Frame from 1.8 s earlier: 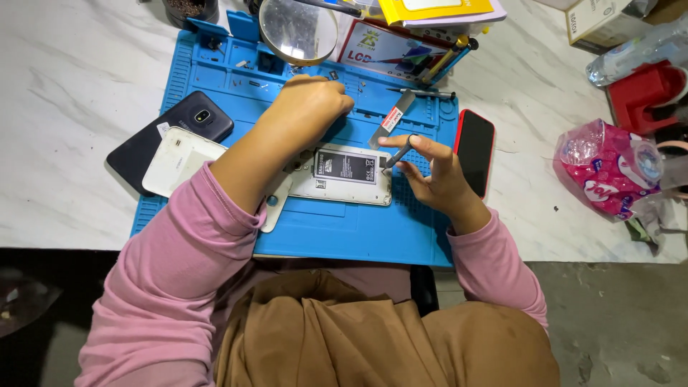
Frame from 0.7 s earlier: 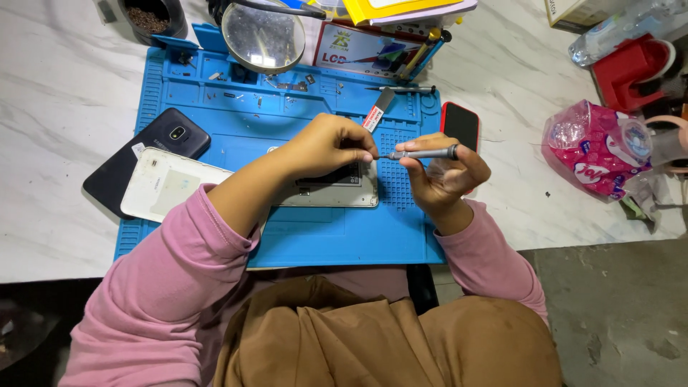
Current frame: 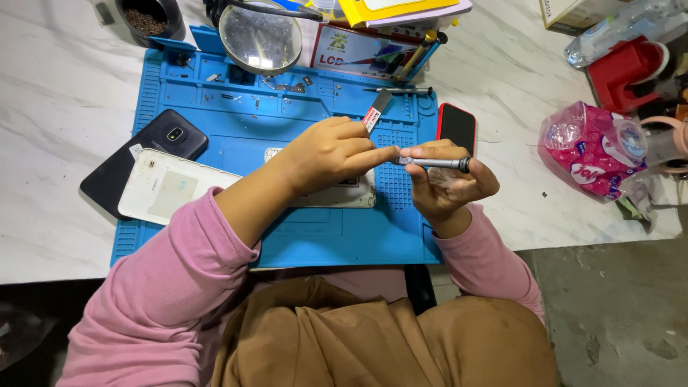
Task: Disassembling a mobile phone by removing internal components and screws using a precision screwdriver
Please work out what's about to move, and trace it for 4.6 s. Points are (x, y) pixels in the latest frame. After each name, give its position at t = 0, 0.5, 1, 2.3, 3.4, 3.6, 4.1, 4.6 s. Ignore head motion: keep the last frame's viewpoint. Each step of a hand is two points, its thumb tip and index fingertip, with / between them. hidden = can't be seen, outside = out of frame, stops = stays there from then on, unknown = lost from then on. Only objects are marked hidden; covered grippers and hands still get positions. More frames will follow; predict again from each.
silver precision screwdriver: (430, 162) (431, 162) (426, 161) (404, 158) (381, 156) (394, 158) (390, 158) (384, 160)
left hand: (380, 157)/(392, 150) (377, 152)/(396, 148) (378, 152)/(393, 149) (371, 147)/(370, 131) (315, 105)/(324, 103) (310, 117)/(321, 117) (313, 120)/(320, 129) (316, 123)/(321, 126)
right hand: (412, 169)/(471, 162) (413, 169)/(472, 165) (409, 167)/(463, 161) (391, 163)/(428, 144) (384, 163)/(393, 144) (379, 172)/(407, 147) (388, 168)/(407, 148) (382, 164)/(397, 150)

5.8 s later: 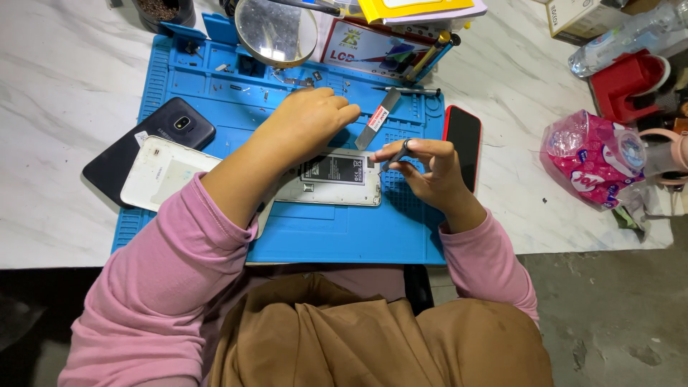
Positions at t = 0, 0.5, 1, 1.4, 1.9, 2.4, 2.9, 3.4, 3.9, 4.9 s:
silver precision screwdriver: (396, 157) (405, 143) (434, 140) (437, 143) (436, 143) (434, 146) (436, 145) (435, 148) (434, 147) (405, 160)
left hand: (340, 118)/(346, 122) (351, 131)/(364, 124) (372, 143)/(382, 132) (376, 145)/(386, 134) (375, 148)/(386, 135) (376, 148)/(386, 135) (376, 150)/(386, 138) (378, 148)/(387, 136) (378, 150)/(385, 138) (364, 123)/(370, 119)
right hand: (387, 166)/(406, 147) (393, 152)/(423, 120) (420, 149)/(479, 129) (422, 151)/(481, 134) (420, 150)/(478, 133) (419, 153)/(478, 135) (420, 154)/(481, 135) (420, 155)/(480, 138) (419, 155)/(478, 137) (389, 167)/(414, 137)

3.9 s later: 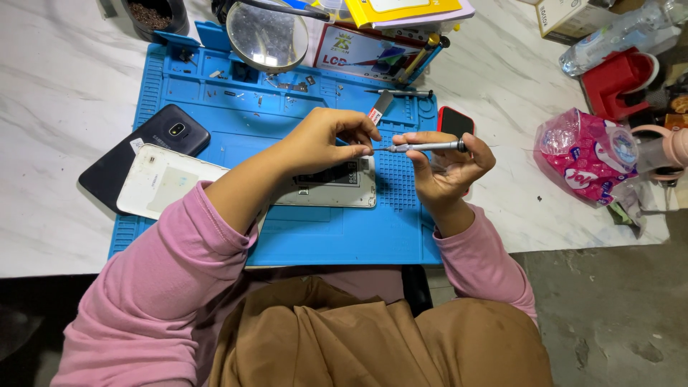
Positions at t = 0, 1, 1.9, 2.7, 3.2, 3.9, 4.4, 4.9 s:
silver precision screwdriver: (425, 146) (398, 160) (389, 166) (386, 167) (392, 164) (386, 165) (387, 162) (395, 153)
left hand: (370, 151)/(377, 138) (356, 124)/(362, 121) (350, 115)/(356, 112) (345, 110)/(352, 108) (342, 108)/(346, 105) (340, 106)/(346, 104) (314, 98)/(323, 92) (265, 84)/(281, 77)
right hand: (410, 155)/(466, 135) (383, 168)/(406, 137) (387, 173)/(399, 153) (386, 170)/(394, 157) (384, 176)/(407, 156) (389, 170)/(402, 154) (384, 172)/(401, 152) (384, 167)/(408, 136)

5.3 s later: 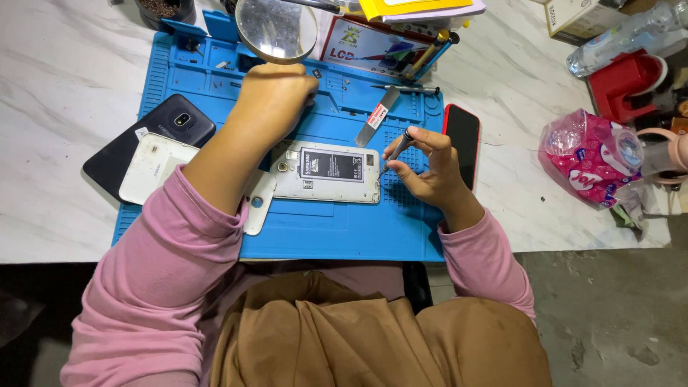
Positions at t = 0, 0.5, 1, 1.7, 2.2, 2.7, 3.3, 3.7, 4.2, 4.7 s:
silver precision screwdriver: (399, 149) (396, 163) (401, 151) (414, 144) (429, 148) (448, 155) stops
left hand: (297, 97)/(299, 98) (316, 115)/(325, 118) (314, 106)/(325, 116) (349, 98)/(342, 99) (368, 138)/(364, 137) (389, 148)/(391, 153) (388, 143)/(389, 153) (389, 142)/(390, 151) (389, 143)/(391, 152) (394, 152)/(395, 151)
right hand: (390, 164)/(411, 135) (384, 178)/(405, 156) (388, 164)/(414, 135) (398, 153)/(432, 129) (414, 157)/(461, 141) (435, 164)/(493, 166) (433, 162)/(491, 168) (434, 160)/(492, 168) (434, 161)/(491, 169) (429, 162)/(486, 165)

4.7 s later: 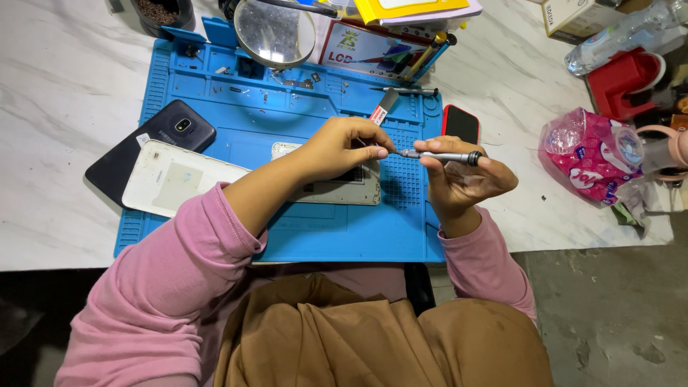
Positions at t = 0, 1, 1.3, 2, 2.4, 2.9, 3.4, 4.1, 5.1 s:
silver precision screwdriver: (440, 156) (445, 145) (449, 148) (473, 144) (479, 148) (477, 149) (475, 149) (473, 136) (472, 139)
left hand: (391, 153)/(391, 152) (377, 173)/(385, 170) (374, 175)/(384, 174) (395, 146)/(401, 137) (416, 140)/(412, 130) (417, 141)/(411, 132) (416, 141)/(411, 132) (417, 143)/(412, 129) (388, 169)/(397, 173)
right hand: (424, 162)/(481, 165) (435, 142)/(476, 138) (436, 145)/(474, 141) (458, 148)/(505, 146) (470, 154)/(527, 157) (470, 154)/(527, 160) (467, 154)/(524, 160) (455, 141)/(521, 133) (455, 141)/(520, 134)

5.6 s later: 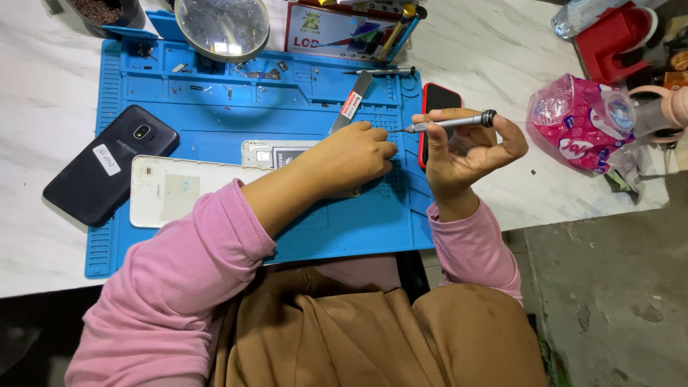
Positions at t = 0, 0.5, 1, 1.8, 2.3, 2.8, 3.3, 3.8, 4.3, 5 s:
silver precision screwdriver: (448, 123) (451, 121) (456, 119) (457, 124) (457, 124) (450, 119) (457, 118) (450, 115) (450, 116) (426, 96)
left hand: (377, 165)/(379, 168) (379, 157)/(385, 160) (375, 159)/(382, 160) (395, 123)/(392, 127) (395, 123)/(390, 128) (391, 115)/(388, 120) (393, 121)/(390, 125) (390, 121)/(385, 123) (375, 124)/(372, 123) (361, 153)/(375, 151)
right hand: (430, 126)/(499, 113) (434, 124)/(504, 111) (442, 121)/(512, 113) (435, 126)/(507, 120) (434, 126)/(506, 118) (433, 123)/(501, 114) (439, 123)/(512, 116) (431, 121)/(504, 110) (432, 119)/(500, 109) (410, 96)/(445, 79)

